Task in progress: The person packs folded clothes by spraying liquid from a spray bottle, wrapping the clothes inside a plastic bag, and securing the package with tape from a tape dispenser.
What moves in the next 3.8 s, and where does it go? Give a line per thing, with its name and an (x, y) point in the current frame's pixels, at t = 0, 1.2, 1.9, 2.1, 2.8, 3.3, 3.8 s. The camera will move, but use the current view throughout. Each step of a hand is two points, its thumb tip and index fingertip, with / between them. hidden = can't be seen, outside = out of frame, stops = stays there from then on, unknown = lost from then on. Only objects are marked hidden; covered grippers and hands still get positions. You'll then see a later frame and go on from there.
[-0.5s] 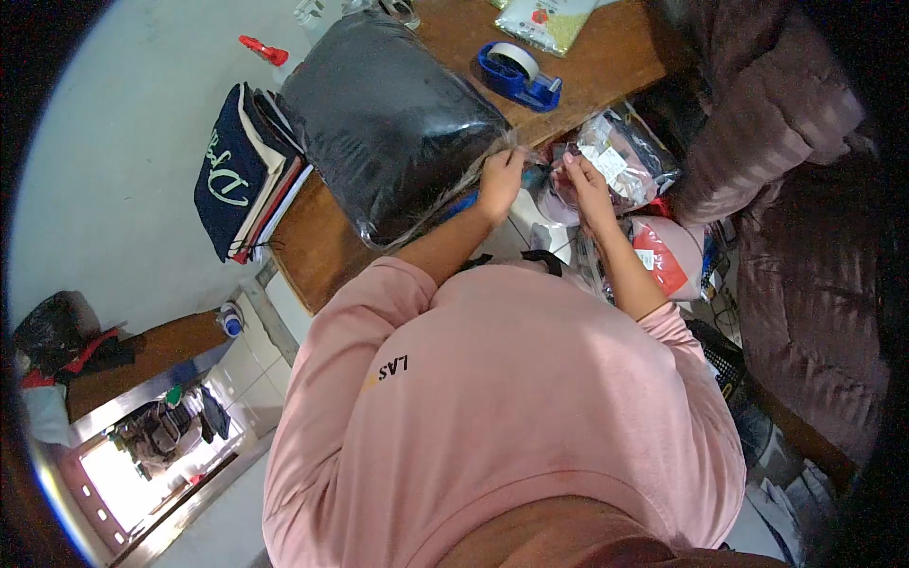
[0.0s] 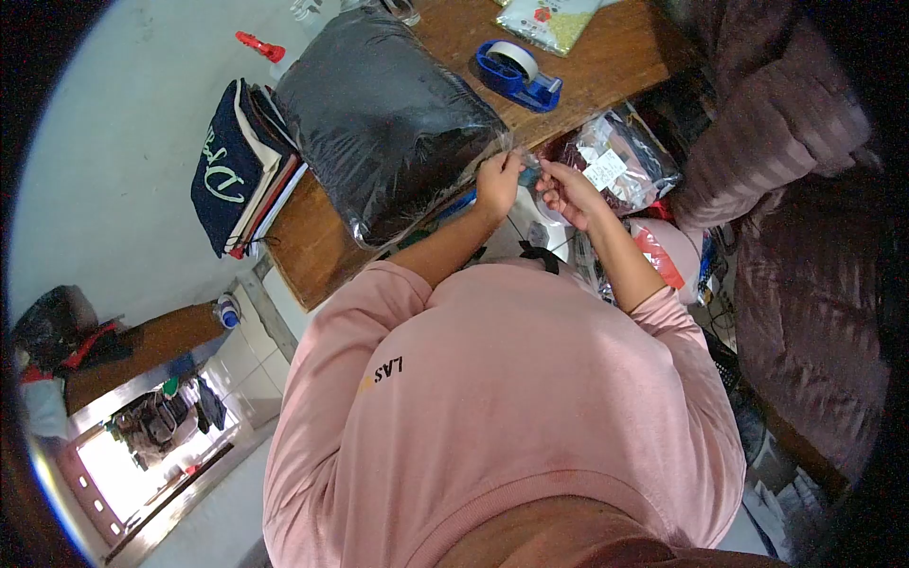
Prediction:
plastic-wrapped pack of dark clothes: (388, 124) (388, 124) (388, 124) (388, 124) (388, 124) (407, 122) (431, 119)
blue tape dispenser: (516, 77) (516, 77) (516, 77) (516, 77) (464, 13) (447, 0) (447, 0)
left hand: (514, 153)/(521, 155) (340, 289)/(343, 275) (338, 284)/(344, 273) (337, 272)/(341, 262) (306, 222)/(315, 220) (360, 179)/(391, 164) (260, 119)/(285, 118)
right hand: (546, 161)/(547, 176) (489, 192)/(483, 199) (462, 189)/(448, 213) (458, 227)/(469, 234) (483, 31)/(507, 16) (559, 169)/(552, 173) (540, 165)/(514, 162)

